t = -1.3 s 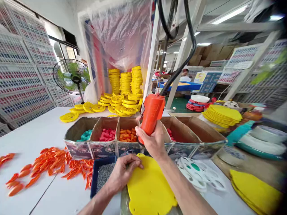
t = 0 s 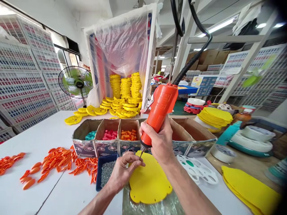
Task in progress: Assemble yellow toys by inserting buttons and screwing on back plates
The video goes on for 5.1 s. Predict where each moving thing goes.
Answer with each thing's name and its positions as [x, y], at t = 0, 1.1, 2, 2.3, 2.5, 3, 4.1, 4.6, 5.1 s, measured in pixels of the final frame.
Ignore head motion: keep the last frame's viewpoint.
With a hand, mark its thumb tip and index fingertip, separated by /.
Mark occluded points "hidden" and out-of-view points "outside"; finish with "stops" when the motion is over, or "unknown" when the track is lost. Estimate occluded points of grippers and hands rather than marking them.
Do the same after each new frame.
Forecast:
orange electric screwdriver: [159, 112] [172, 113] [171, 124] [171, 121] [178, 115] [174, 118] [195, 125] [189, 136] [189, 141]
left hand: [141, 160]/[143, 164] [144, 160]/[148, 164] [150, 168]/[155, 173] [149, 168]/[153, 170] [148, 167]/[151, 171] [158, 174]/[152, 174] [174, 210]/[170, 184] [172, 197]/[175, 184] [172, 197]/[178, 178]
right hand: [142, 124]/[149, 114] [156, 124]/[163, 114] [156, 134]/[161, 125] [156, 132]/[162, 123] [161, 126]/[167, 114] [155, 132]/[160, 119] [175, 141]/[181, 123] [172, 149]/[174, 135] [171, 155]/[175, 145]

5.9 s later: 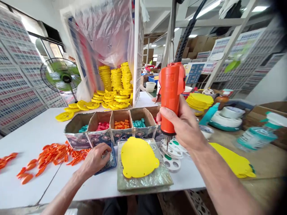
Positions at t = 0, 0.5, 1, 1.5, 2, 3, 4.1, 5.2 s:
orange electric screwdriver: [171, 96] [158, 99] [159, 100] [159, 100] [149, 98] [137, 110] [152, 127] [157, 109]
left hand: [109, 152]/[112, 153] [111, 157]/[110, 163] [107, 154]/[107, 164] [108, 155]/[104, 163] [122, 159]/[120, 172] [133, 164]/[131, 178] [140, 161]/[140, 165] [140, 164]/[137, 166]
right hand: [161, 108]/[163, 98] [146, 111]/[151, 96] [147, 112]/[151, 97] [147, 112]/[150, 100] [137, 111]/[142, 96] [125, 122]/[129, 107] [140, 140]/[144, 125] [141, 122]/[148, 103]

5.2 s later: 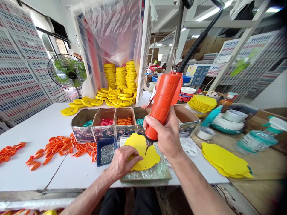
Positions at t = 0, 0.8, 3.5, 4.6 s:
orange electric screwdriver: [162, 105] [153, 106] [123, 128] [131, 107]
left hand: [142, 157]/[139, 158] [144, 162]/[139, 162] [136, 150]/[137, 140] [138, 156]/[136, 158]
right hand: [147, 116]/[154, 99] [141, 120]/[146, 108] [116, 144]/[120, 135] [132, 120]/[138, 109]

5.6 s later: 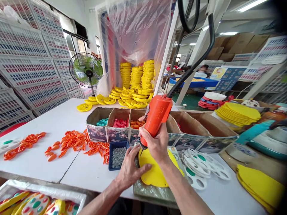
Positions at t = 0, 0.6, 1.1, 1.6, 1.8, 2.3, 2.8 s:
orange electric screwdriver: [155, 118] [172, 108] [205, 91] [167, 77] stops
yellow duck toy with buttons and back plate: [158, 167] [159, 166] [156, 157] [135, 148] [142, 157] [138, 176] [132, 208]
left hand: [151, 167]/[146, 149] [151, 168]/[143, 145] [157, 179]/[155, 155] [119, 152]/[125, 145] [123, 162]/[132, 154] [124, 171]/[127, 162] [108, 208]/[121, 184]
right hand: [141, 127]/[146, 119] [149, 118]/[156, 106] [168, 109]/[179, 90] [162, 159]/[162, 143] [154, 169]/[152, 150] [155, 175]/[149, 160] outside/[147, 170]

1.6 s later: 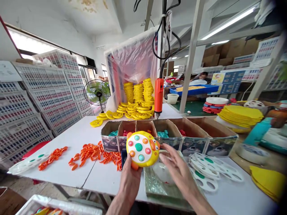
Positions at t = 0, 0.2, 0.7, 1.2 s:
yellow duck toy with buttons and back plate: [142, 149] [148, 155] [146, 169] [143, 186]
left hand: [130, 152]/[134, 148] [134, 158]/[140, 153] [134, 162]/[137, 159] [126, 182]/[134, 173]
right hand: [162, 153]/[163, 143] [156, 160]/[156, 150] [158, 165]/[155, 159] [154, 188]/[152, 163]

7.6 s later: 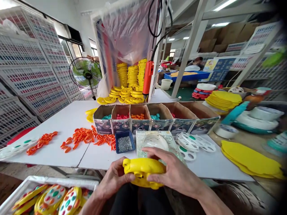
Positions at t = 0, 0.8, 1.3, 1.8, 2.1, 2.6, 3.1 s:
yellow duck shell with holes: [144, 172] [145, 174] [155, 193] [180, 204] [179, 197] [172, 197] [172, 197]
white wiping cloth: hidden hidden hidden outside outside [183, 196] [181, 182]
left hand: [135, 177]/[134, 170] [134, 184]/[131, 173] [157, 207]/[159, 192] outside/[182, 209] [182, 209]/[182, 206] [173, 211]/[181, 210] [177, 207]/[181, 206]
right hand: [149, 178]/[143, 151] [157, 182]/[154, 168] [188, 203]/[183, 194] outside outside [180, 198]/[174, 195] [185, 192]/[180, 186]

